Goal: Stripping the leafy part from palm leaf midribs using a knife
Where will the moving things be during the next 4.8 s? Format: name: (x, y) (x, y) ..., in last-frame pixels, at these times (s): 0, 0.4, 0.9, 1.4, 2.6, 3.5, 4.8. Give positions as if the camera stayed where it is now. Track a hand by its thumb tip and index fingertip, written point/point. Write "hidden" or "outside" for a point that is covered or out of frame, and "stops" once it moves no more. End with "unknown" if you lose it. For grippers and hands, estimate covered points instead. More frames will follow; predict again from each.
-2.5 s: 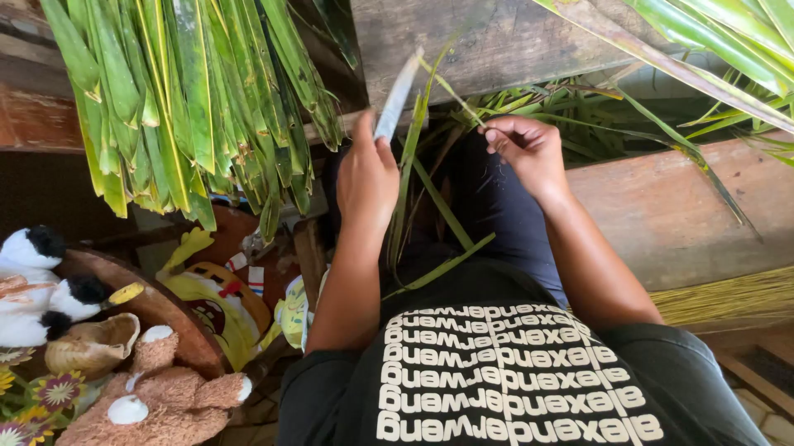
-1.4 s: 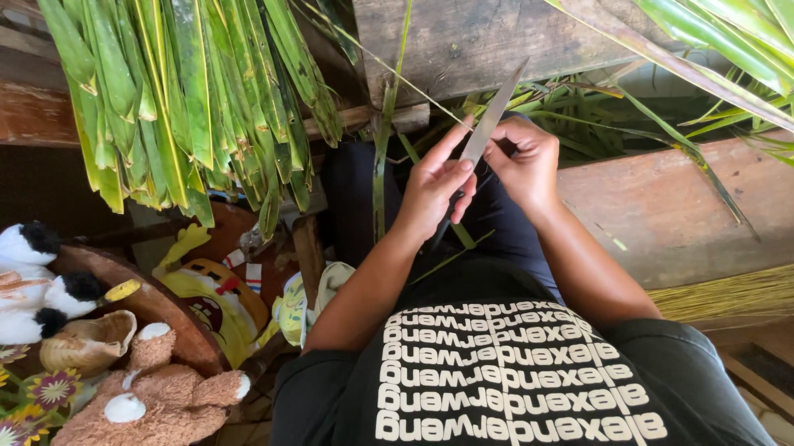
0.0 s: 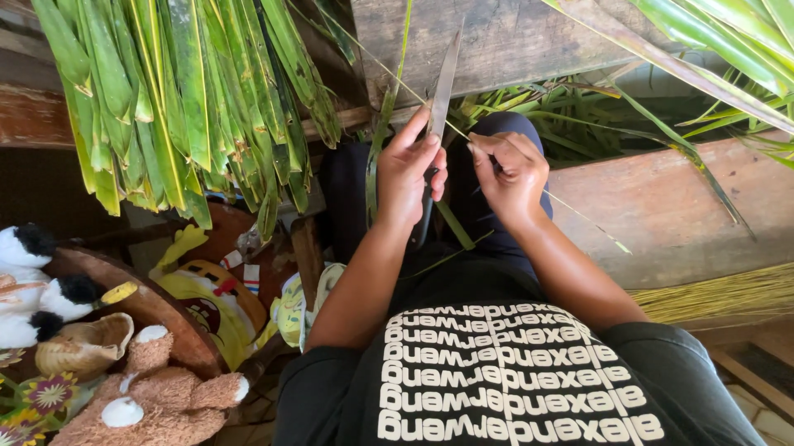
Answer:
black-handled knife: (434, 134) (456, 141) (430, 127) (459, 138) (422, 124) (394, 111) (441, 144)
left hand: (436, 140)/(423, 105) (456, 151)/(449, 114) (430, 136)/(415, 101) (457, 151)/(449, 117) (421, 133)/(409, 100) (390, 126)/(372, 93) (438, 154)/(431, 113)
right hand: (474, 144)/(472, 142) (465, 137)/(465, 133) (462, 147)/(459, 143) (463, 134)/(461, 134) (459, 152)/(454, 148) (472, 151)/(466, 148) (467, 152)/(462, 150)

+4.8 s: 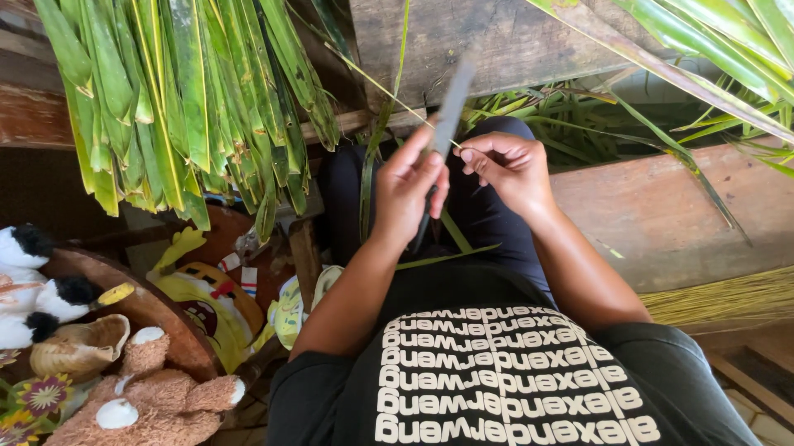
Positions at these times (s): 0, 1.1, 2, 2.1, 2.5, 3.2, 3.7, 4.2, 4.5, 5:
black-handled knife: (440, 146) (420, 136) (455, 147) (443, 144) (456, 150) (442, 147) (421, 135) (439, 148) (391, 125) (450, 156)
thin palm leaf midrib: (454, 144) (439, 142) (443, 133) (443, 137) (447, 133) (438, 134) (433, 142) (436, 141) (428, 150) (442, 131)
left hand: (437, 156)/(430, 115) (419, 146)/(408, 111) (452, 161)/(441, 124) (437, 155)/(431, 125) (456, 162)/(448, 127) (442, 157)/(432, 125) (420, 144)/(409, 115) (438, 160)/(430, 124) (392, 136)/(374, 104) (447, 172)/(437, 125)
right hand: (466, 154)/(461, 152) (467, 165)/(462, 162) (467, 152)/(459, 153) (465, 155)/(456, 153) (465, 149)/(459, 145) (455, 150)/(447, 144) (452, 157)/(442, 154) (454, 157)/(445, 152) (454, 169)/(443, 167) (465, 155)/(453, 156)

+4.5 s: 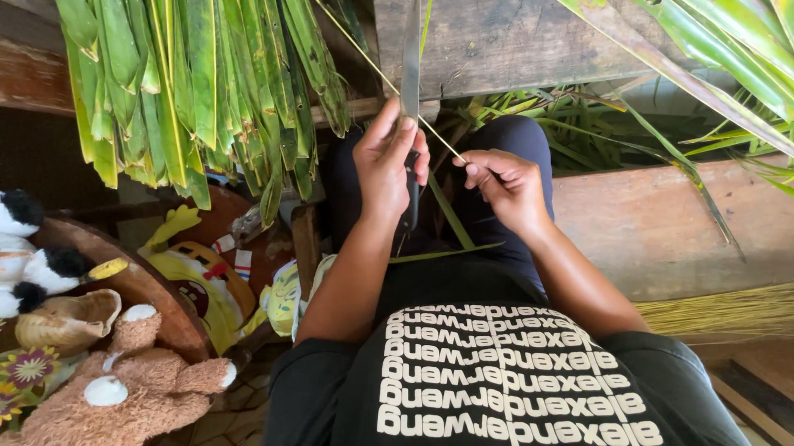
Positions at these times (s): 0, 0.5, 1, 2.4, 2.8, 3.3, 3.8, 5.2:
black-handled knife: (409, 113) (469, 149) (436, 130) (481, 164) (475, 155) (441, 126) (435, 122) (432, 128)
thin palm leaf midrib: (444, 141) (460, 124) (451, 131) (476, 136) (468, 133) (458, 135) stops
left hand: (409, 124)/(393, 90) (464, 165)/(458, 116) (434, 143)/(424, 102) (478, 176)/(474, 131) (471, 165)/(470, 126) (436, 135)/(433, 106) (433, 131)/(423, 98) (431, 137)/(421, 102)
right hand: (470, 163)/(459, 161) (482, 150)/(469, 150) (479, 160)/(467, 158) (491, 152)/(489, 164) (487, 153)/(483, 156) (475, 157)/(470, 155) (477, 154)/(470, 144) (477, 159)/(469, 152)

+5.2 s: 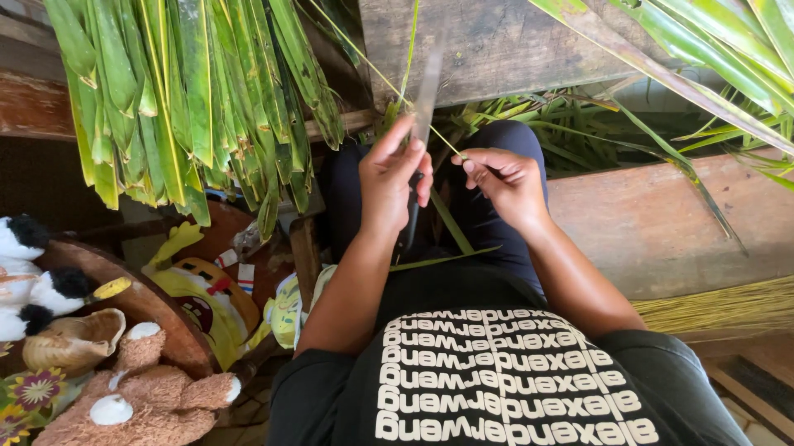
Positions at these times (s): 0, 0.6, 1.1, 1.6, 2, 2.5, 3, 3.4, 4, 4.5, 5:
black-handled knife: (419, 135) (430, 142) (444, 147) (400, 129) (448, 153) (462, 156) (446, 144) (390, 119) (413, 132) (364, 136) (429, 154)
thin palm leaf midrib: (444, 140) (442, 144) (448, 140) (443, 149) (451, 139) (452, 134) (452, 139) (450, 145) (452, 145) (451, 138) (528, 88)
left hand: (419, 143)/(408, 110) (426, 150)/(417, 118) (439, 162)/(428, 128) (399, 141)/(383, 108) (445, 164)/(437, 128) (458, 170)/(451, 133) (441, 153)/(433, 126) (389, 128)/(374, 98) (414, 146)/(401, 114) (365, 145)/(326, 114) (430, 171)/(416, 133)
right hand: (466, 163)/(458, 157) (464, 165)/(457, 159) (468, 161)/(460, 156) (468, 170)/(463, 164) (469, 161)/(466, 161) (471, 157)/(468, 156) (472, 157)/(466, 160) (474, 166)/(469, 164) (474, 162)/(467, 161) (477, 163)/(470, 159) (482, 143)/(478, 136)

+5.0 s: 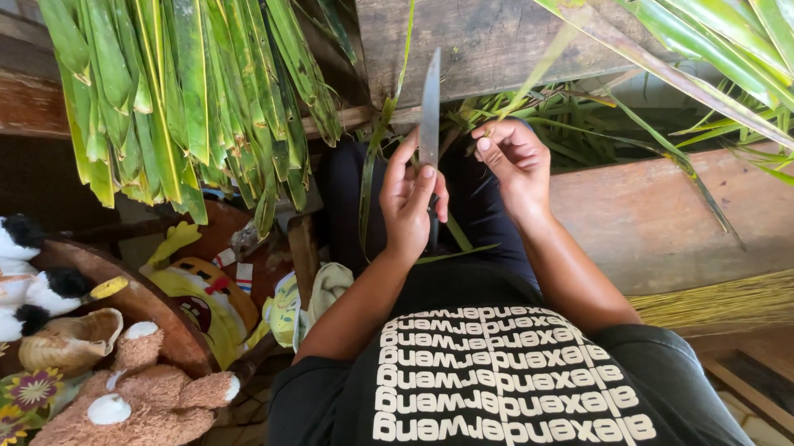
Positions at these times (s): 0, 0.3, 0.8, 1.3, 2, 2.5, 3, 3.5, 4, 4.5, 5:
black-handled knife: (428, 151) (464, 165) (432, 143) (439, 149) (453, 149) (455, 148) (455, 150) (452, 149) (442, 148) (422, 137) (437, 144)
thin palm leaf midrib: (527, 84) (608, 132) (591, 151) (546, 213) (527, 203) (529, 202) (552, 214) (556, 218) (558, 220) (558, 217) (549, 207)
left hand: (428, 168)/(415, 130) (461, 181)/(450, 135) (429, 157)/(426, 124) (436, 160)/(414, 105) (449, 160)/(427, 107) (453, 157)/(416, 100) (452, 160)/(406, 99) (448, 158)/(406, 102) (439, 157)/(407, 102) (421, 145)/(406, 106) (436, 152)/(394, 101)
right hand: (481, 140)/(477, 133) (476, 146)/(479, 138) (479, 169)/(471, 174) (464, 170)/(454, 165) (471, 157)/(459, 156) (473, 154)/(461, 171) (475, 158)/(470, 175) (474, 161)/(462, 166) (472, 159)/(459, 159) (471, 162)/(459, 160) (473, 153)/(463, 150)

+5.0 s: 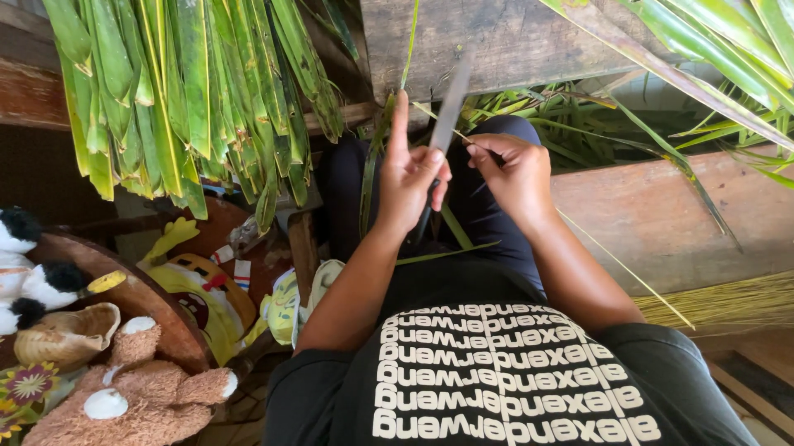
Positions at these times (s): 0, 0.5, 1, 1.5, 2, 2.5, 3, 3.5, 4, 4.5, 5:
black-handled knife: (440, 141) (454, 146) (451, 143) (428, 133) (446, 145) (457, 151) (434, 143) (446, 147) (412, 130) (417, 131) (425, 136)
thin palm leaf midrib: (552, 206) (547, 207) (544, 206) (545, 208) (533, 200) (510, 176) (516, 181) (525, 185) (535, 191) (497, 165) (497, 160)
left hand: (439, 149)/(398, 97) (450, 159)/(405, 107) (449, 152)/(406, 97) (430, 140)/(408, 99) (445, 155)/(421, 103) (456, 164)/(450, 122) (433, 151)/(424, 119) (446, 160)/(435, 126) (412, 139)/(393, 101) (417, 144)/(405, 110) (422, 147)/(411, 113)

